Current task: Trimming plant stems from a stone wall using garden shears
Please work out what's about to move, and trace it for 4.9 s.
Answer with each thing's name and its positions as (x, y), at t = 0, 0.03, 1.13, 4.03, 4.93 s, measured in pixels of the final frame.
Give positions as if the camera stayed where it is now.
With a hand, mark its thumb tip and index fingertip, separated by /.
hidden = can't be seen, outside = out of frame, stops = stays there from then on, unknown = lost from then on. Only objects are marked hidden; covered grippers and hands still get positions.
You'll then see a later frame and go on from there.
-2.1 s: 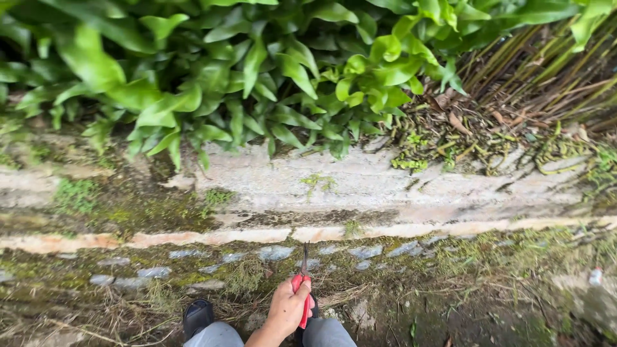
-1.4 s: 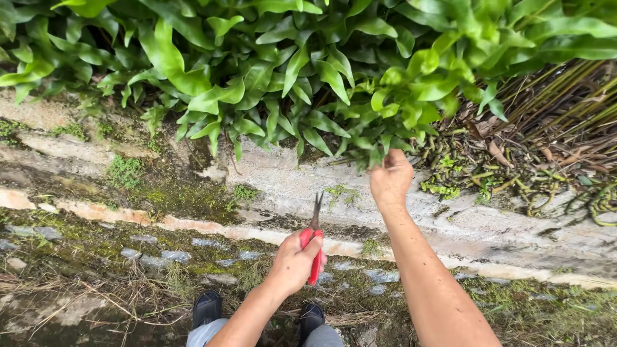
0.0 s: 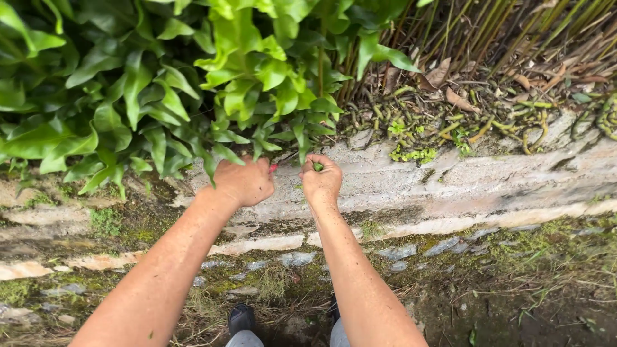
red-handled garden shears: (273, 168) (274, 167) (291, 190) hidden (340, 152)
bunch of long green fern fronds: (364, 43) (364, 43) (364, 43) (364, 43) outside
left hand: (276, 181)/(263, 174) (276, 180)/(263, 173) (295, 190)/(300, 203) unknown
right hand: (306, 162)/(303, 155) (306, 162)/(303, 156) (314, 144)/(314, 137) (404, 201)/(404, 188) (353, 102)/(343, 92)

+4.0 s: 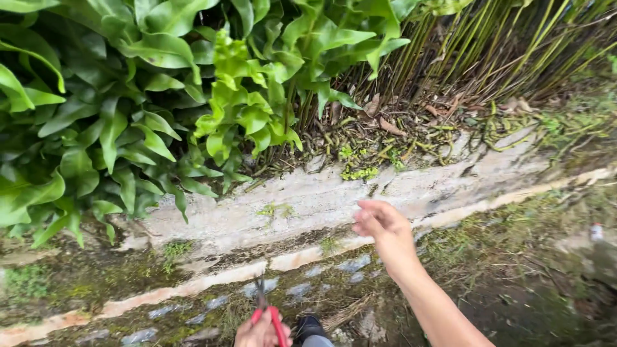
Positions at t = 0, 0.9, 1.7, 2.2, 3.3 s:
red-handled garden shears: hidden (301, 178) (297, 178) (303, 188) (291, 195)
bunch of long green fern fronds: (328, 72) (343, 58) (388, 53) (385, 45) (328, 154)
right hand: (361, 216)/(358, 205) (309, 135)/(299, 126) (316, 112)/(308, 117) (315, 131)/(309, 123) (311, 130)/(311, 123)

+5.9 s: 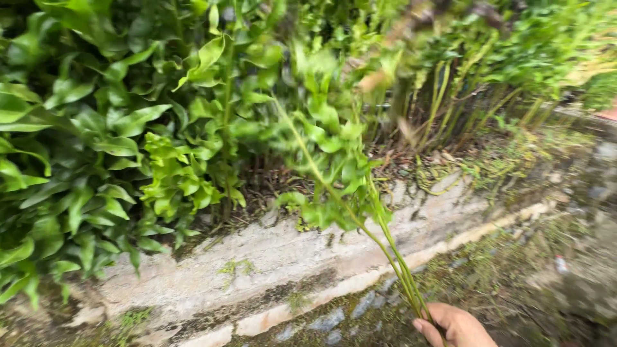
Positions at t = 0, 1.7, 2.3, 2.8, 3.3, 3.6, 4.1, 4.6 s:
red-handled garden shears: hidden outside outside (259, 231) (259, 233) (257, 221) (261, 215) (257, 226)
yellowish and brown fern stalks: hidden hidden (268, 124) (268, 124) (268, 124) (269, 117) (263, 120) (342, 134)
right hand: (417, 322)/(430, 330) outside (286, 295)/(275, 278) (254, 182)/(258, 177) (294, 172)/(288, 166) (254, 181)/(259, 179) (247, 173)/(248, 175) (286, 159)/(283, 164)

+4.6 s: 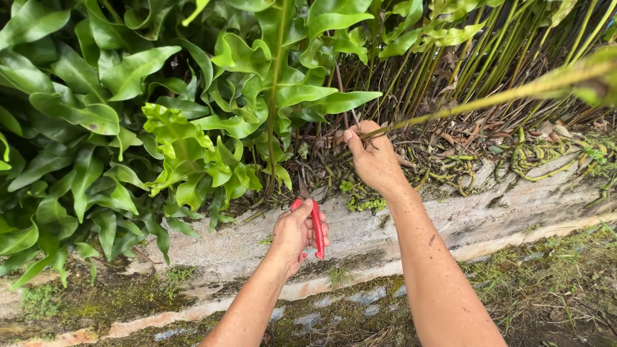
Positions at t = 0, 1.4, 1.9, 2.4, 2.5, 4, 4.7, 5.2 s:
red-handled garden shears: (308, 210) (300, 278) (376, 320) (333, 292) (326, 260) hidden hidden (282, 307)
yellowish and brown fern stalks: (453, 109) outside hidden hidden hidden hidden hidden hidden
left hand: (310, 200)/(324, 218) (303, 272)/(320, 291) (375, 316)/(393, 338) (334, 286)/(358, 305) (322, 252)/(349, 263) unknown
right hand: (351, 132)/(346, 138) (574, 272)/(569, 283) unknown

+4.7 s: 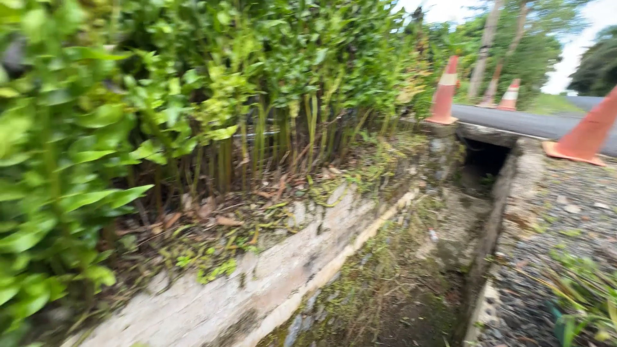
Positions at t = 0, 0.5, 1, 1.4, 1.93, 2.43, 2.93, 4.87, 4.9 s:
bunch of broad wavy fern fronds: (58, 173) (58, 173) (49, 197) (107, 197) (188, 290) (204, 326) outside hidden hidden

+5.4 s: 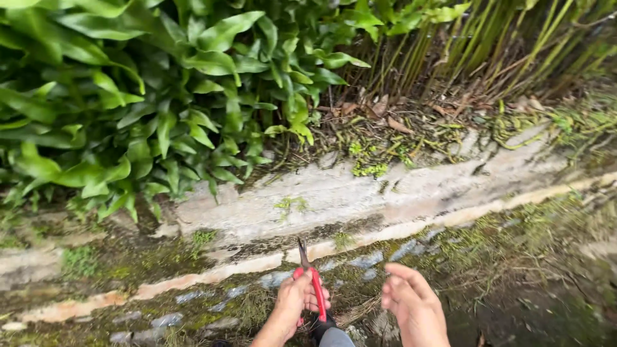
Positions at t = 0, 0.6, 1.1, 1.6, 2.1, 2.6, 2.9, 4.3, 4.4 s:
red-handled garden shears: (308, 277) (292, 184) (292, 182) (297, 184) (303, 169) (306, 176) (309, 202) (371, 288) (374, 293)
bunch of light and dark fern fronds: (297, 116) (301, 109) (305, 117) (329, 107) (316, 97) (318, 95) (332, 74) hidden hidden
left hand: (309, 273)/(323, 283) (286, 175)/(307, 188) (290, 172)/(306, 185) (291, 175)/(312, 187) (298, 160)/(322, 171) (304, 163)/(316, 178) (308, 193)/(320, 207) unknown
right hand: (391, 282)/(385, 268) (283, 144)/(287, 139) (292, 135)/(293, 135) (317, 146)/(313, 135) (290, 130)/(292, 127) (293, 126)/(295, 130) (322, 145)/(326, 151) outside outside

